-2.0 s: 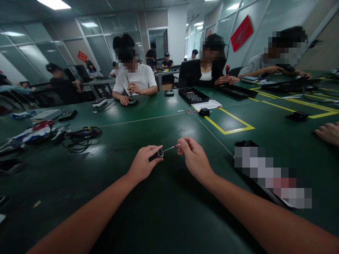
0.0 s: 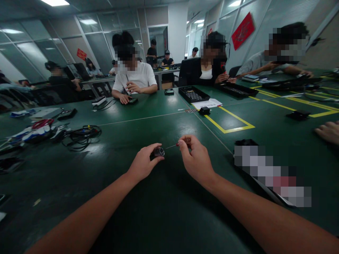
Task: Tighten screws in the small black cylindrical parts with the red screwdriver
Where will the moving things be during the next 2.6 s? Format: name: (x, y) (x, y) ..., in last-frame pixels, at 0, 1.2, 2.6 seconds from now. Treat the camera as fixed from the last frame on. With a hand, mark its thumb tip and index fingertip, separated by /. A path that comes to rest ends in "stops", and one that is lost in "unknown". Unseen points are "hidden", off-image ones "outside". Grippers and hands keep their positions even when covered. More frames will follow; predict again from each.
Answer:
small black cylindrical part: (159, 152) (160, 153) (148, 147)
left hand: (162, 157)/(162, 146) (162, 158)/(163, 149) (155, 149)/(153, 148)

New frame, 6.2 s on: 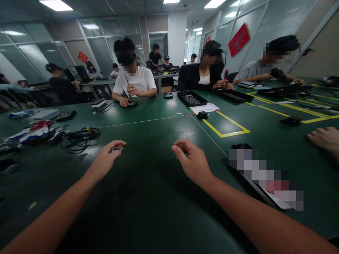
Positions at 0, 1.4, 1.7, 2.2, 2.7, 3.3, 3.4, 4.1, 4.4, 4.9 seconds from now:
small black cylindrical part: (116, 150) (157, 155) (157, 156) (157, 155) (157, 154) (158, 153) (159, 154) (158, 157) stops
left hand: (119, 152)/(124, 145) (159, 158)/(162, 147) (159, 159)/(162, 148) (159, 159)/(162, 148) (159, 158)/(162, 147) (159, 158)/(162, 147) (159, 158)/(162, 147) (160, 160)/(162, 151) stops
right hand: (173, 147)/(172, 147) (176, 144)/(175, 146) (180, 139)/(176, 148) (179, 141)/(176, 144) (180, 141)/(178, 142) (183, 137)/(181, 142) (182, 138)/(179, 143) (180, 139)/(177, 146) stops

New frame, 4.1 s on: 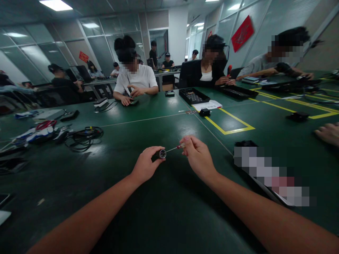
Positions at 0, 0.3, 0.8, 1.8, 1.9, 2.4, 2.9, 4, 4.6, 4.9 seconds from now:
right hand: (183, 136)/(179, 143) (183, 138)/(179, 141) (182, 138)/(179, 144) (183, 138)/(180, 143) (183, 138)/(180, 143) (177, 144)/(174, 145) (176, 145)/(174, 147) (178, 145)/(176, 147) (175, 148)/(173, 148) (178, 144)/(177, 145)

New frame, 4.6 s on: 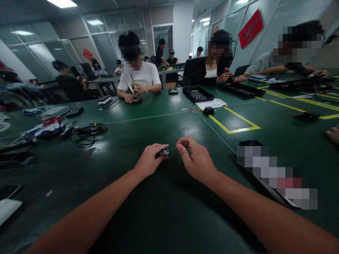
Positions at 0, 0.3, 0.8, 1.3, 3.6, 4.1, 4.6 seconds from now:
red screwdriver: (180, 145) (182, 143) (184, 141) (185, 141) (181, 145) stops
small black cylindrical part: (163, 152) (163, 151) (159, 146) (171, 152) hidden hidden hidden
left hand: (166, 156)/(169, 146) (165, 155)/(168, 145) (162, 149)/(163, 138) (174, 155)/(173, 150) unknown
right hand: (178, 145)/(177, 146) (181, 142)/(180, 143) (186, 138)/(184, 139) (186, 138)/(185, 140) (181, 143)/(179, 144) (180, 143)/(178, 145) (179, 143)/(177, 142)

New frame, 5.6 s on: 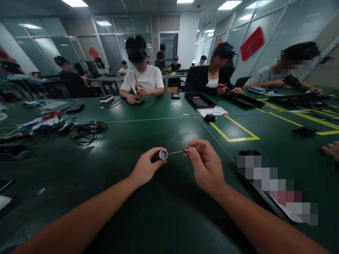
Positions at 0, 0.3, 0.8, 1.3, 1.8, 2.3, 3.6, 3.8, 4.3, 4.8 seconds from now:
small round connector insert: hidden hidden hidden hidden hidden hidden (166, 155) (166, 156) (170, 161) (170, 161)
right hand: (188, 149)/(186, 145) (183, 149)/(182, 147) (182, 149)/(181, 148) (186, 148)/(181, 150) (184, 150)/(180, 147) (186, 146)/(182, 146) (182, 150)/(181, 150) (181, 150)/(179, 148) (185, 147)/(183, 148) (186, 145)/(184, 146)

